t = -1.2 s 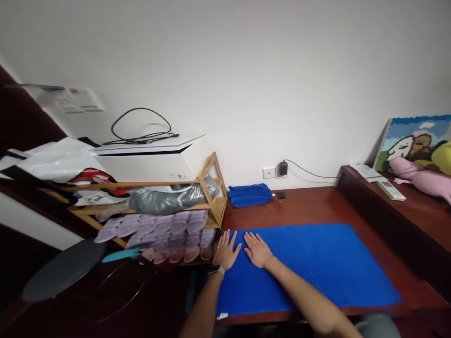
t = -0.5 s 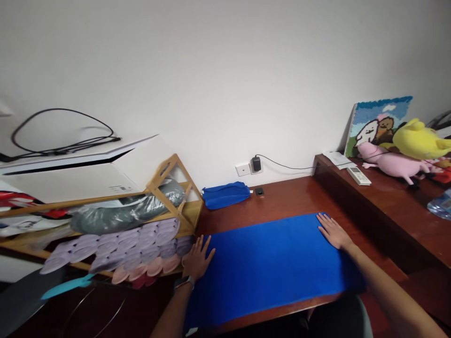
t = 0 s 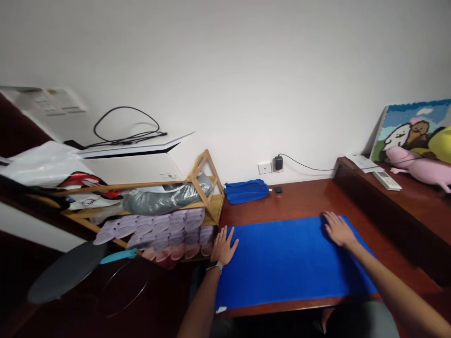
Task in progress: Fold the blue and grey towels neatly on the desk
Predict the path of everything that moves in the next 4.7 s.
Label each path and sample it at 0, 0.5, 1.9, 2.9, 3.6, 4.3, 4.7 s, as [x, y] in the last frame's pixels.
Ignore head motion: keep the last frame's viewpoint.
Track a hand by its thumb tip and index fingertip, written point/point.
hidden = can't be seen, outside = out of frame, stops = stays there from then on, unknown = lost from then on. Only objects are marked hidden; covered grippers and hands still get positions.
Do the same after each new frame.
left hand: [236, 239]/[232, 227] [236, 238]/[232, 226] [240, 276]/[239, 258] [230, 256]/[232, 246] [238, 237]/[237, 225] [237, 236]/[236, 224] [236, 233]/[234, 223]
right hand: [323, 225]/[320, 214] [258, 238]/[257, 226] [241, 279]/[237, 260] [346, 258]/[339, 241] [279, 236]/[275, 223] [340, 229]/[337, 217] [317, 223]/[316, 213]

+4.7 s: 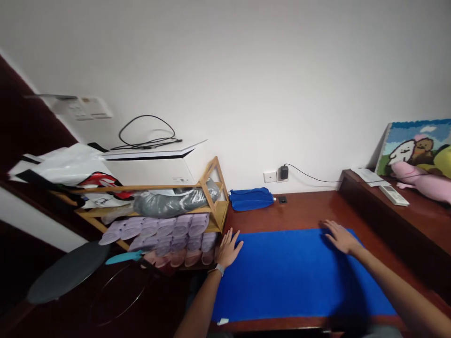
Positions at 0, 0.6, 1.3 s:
right hand: [323, 235]/[321, 225] [266, 245]/[265, 231] [344, 236]/[344, 226]

